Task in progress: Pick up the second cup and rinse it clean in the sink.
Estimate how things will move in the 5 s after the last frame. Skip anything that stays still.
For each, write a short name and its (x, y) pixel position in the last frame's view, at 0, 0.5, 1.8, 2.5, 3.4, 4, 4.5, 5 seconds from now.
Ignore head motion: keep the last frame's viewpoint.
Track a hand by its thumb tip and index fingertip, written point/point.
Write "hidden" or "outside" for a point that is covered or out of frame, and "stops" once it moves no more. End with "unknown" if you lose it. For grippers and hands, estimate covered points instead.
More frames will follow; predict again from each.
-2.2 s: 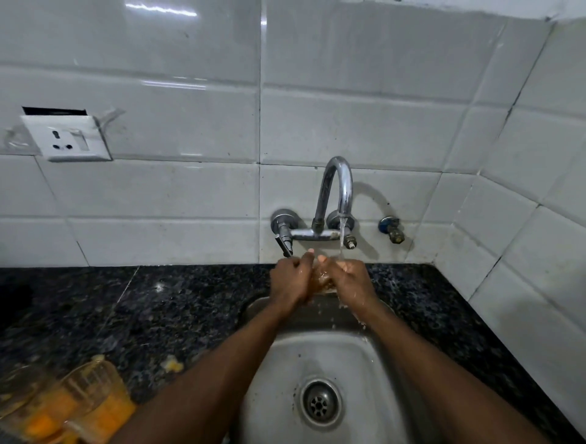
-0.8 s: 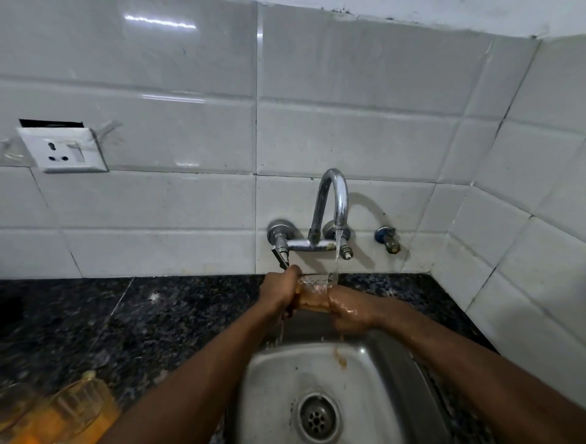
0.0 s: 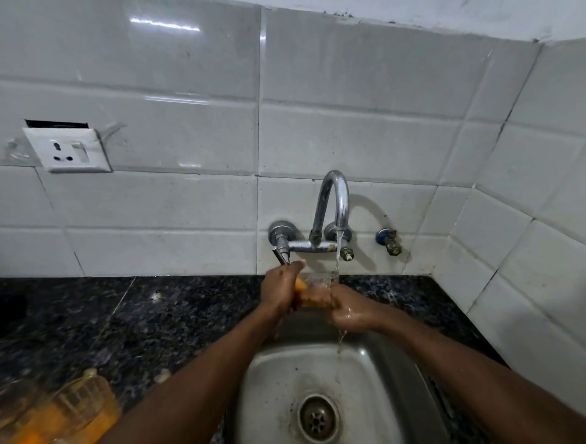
clear patterned glass cup: (311, 292) (313, 287) (311, 283) (316, 284) (316, 280) (315, 283) (320, 279) (315, 284)
left hand: (303, 258)/(303, 278) (302, 260)/(305, 277) (300, 257)/(303, 269) (297, 258)/(302, 272) (301, 251)/(304, 269) (298, 263)/(302, 276) (306, 254)/(308, 264) (297, 262)/(302, 282)
right hand: (322, 315)/(292, 302) (325, 311)/(298, 299) (330, 310)/(303, 295) (327, 309)/(300, 292) (325, 308)/(295, 282) (327, 308)/(297, 295) (329, 305)/(303, 288) (330, 311)/(293, 294)

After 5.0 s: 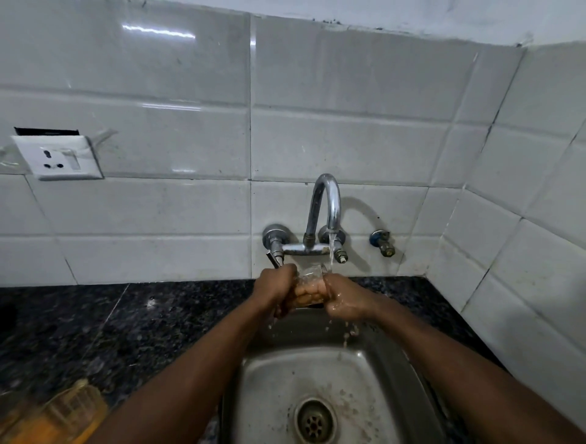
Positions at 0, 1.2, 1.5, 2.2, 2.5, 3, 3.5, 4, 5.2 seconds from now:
clear patterned glass cup: (309, 287) (308, 286) (313, 286) (308, 286) (317, 285) (315, 283) (318, 280) (317, 282) (321, 265)
left hand: (291, 265)/(296, 285) (300, 260)/(313, 274) (306, 265)/(322, 287) (300, 269)/(319, 294) (295, 265)/(320, 281) (300, 262)/(305, 276) (308, 255)/(312, 265) (307, 245)/(308, 264) (306, 266)/(330, 265)
right hand: (324, 314)/(287, 297) (306, 250)/(308, 272) (312, 252)/(315, 271) (307, 255)/(311, 272) (305, 259)/(315, 275) (319, 260)/(330, 262) (318, 304)/(309, 269) (299, 296)/(307, 259) (297, 267)/(325, 242)

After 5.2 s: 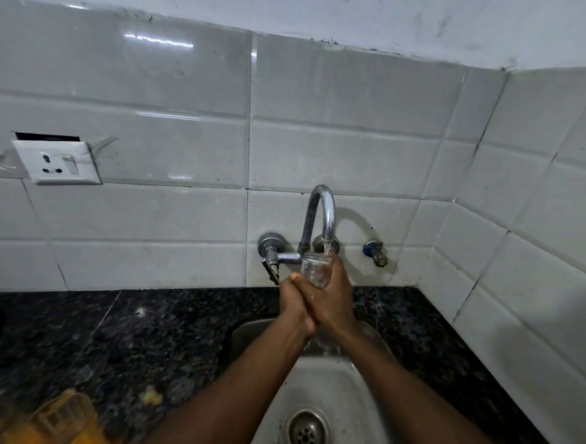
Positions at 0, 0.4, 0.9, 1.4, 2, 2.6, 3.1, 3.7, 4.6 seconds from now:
clear patterned glass cup: (315, 274) (316, 289) (314, 286) (315, 287) (315, 285) (310, 283) (306, 286) (308, 288) (299, 297)
left hand: (301, 274)/(324, 274) (297, 261)/(305, 274) (305, 254)/(309, 268) (305, 249)/(304, 273) (303, 274)/(326, 297) (291, 264)/(299, 273) (300, 270)/(313, 284) (298, 272)/(311, 281) (291, 285)/(303, 298)
right hand: (292, 275)/(320, 251) (311, 269)/(310, 280) (316, 303)/(311, 278) (294, 307)/(302, 273) (297, 282)/(317, 268) (314, 259)/(305, 275) (310, 267)/(309, 283) (317, 263)/(311, 282) (299, 276)/(298, 295)

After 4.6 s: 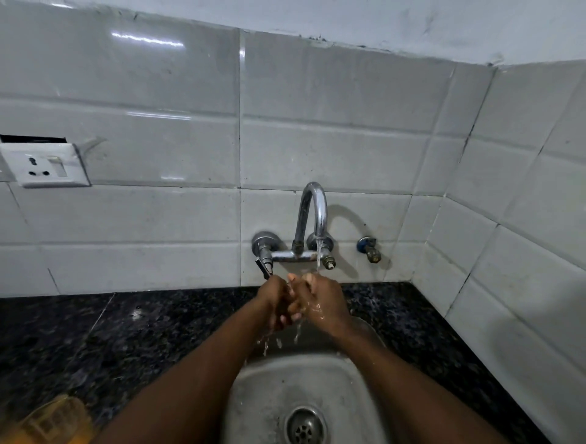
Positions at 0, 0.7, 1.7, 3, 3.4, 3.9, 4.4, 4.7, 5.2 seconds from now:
clear patterned glass cup: (293, 295) (299, 291) (320, 290) (301, 287) (297, 290) (304, 274) (306, 284) (301, 288) (311, 285)
left hand: (285, 283)/(297, 295) (292, 273)/(309, 291) (313, 258)/(309, 268) (281, 266)/(288, 278) (284, 279)/(289, 291) (278, 246)/(288, 255) (280, 257)/(291, 264) (283, 283)/(307, 286) (262, 254)/(264, 259)
right hand: (292, 274)/(292, 293) (294, 271)/(298, 286) (326, 275)/(309, 290) (318, 314)/(284, 297) (308, 319)/(282, 305) (309, 311)/(273, 276) (306, 312)/(276, 286) (287, 283)/(292, 288) (300, 256)/(307, 265)

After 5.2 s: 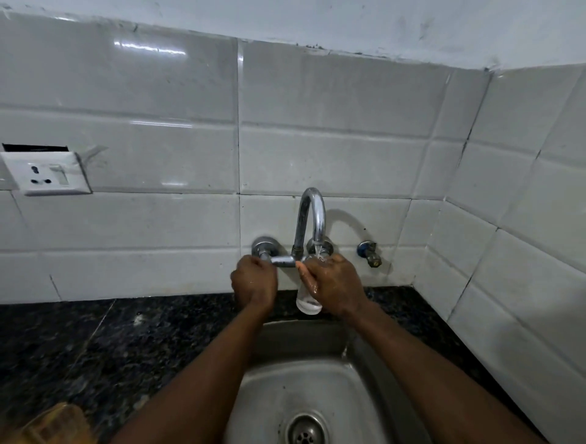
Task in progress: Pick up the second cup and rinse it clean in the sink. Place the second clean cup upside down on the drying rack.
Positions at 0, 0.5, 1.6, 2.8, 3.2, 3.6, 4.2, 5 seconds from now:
clear patterned glass cup: (310, 290) (299, 298) (199, 298) outside outside outside outside outside
clear smooth glass cup: outside outside outside outside outside outside outside (14, 380)
left hand: (261, 259)/(263, 265) (286, 282)/(308, 297) (140, 306)/(133, 316) outside outside outside outside outside
right hand: (299, 262)/(306, 271) (317, 261)/(308, 278) (182, 304)/(201, 279) outside outside outside outside (64, 373)/(54, 348)

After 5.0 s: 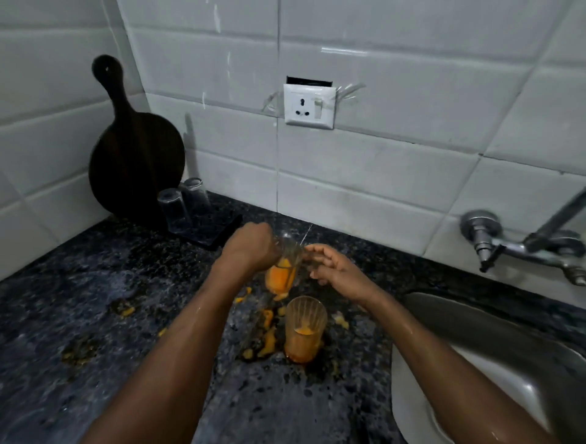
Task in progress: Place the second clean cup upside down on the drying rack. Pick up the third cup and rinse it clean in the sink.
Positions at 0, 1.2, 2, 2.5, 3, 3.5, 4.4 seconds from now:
clear smooth glass cup: (283, 265) (560, 310) (554, 308) (537, 312) (542, 304) (526, 304) (530, 305)
left hand: (273, 245)/(258, 250) (512, 245)/(485, 259) (503, 258)/(482, 292) (512, 279)/(520, 295) (532, 270)/(531, 278) (509, 273)/(510, 286) (527, 270)/(522, 281)
right hand: (311, 274)/(304, 252) (535, 295)/(573, 278) (536, 290)/outside (560, 284)/(551, 305) (550, 343)/(521, 301) (539, 343)/(498, 291) (537, 330)/(510, 317)

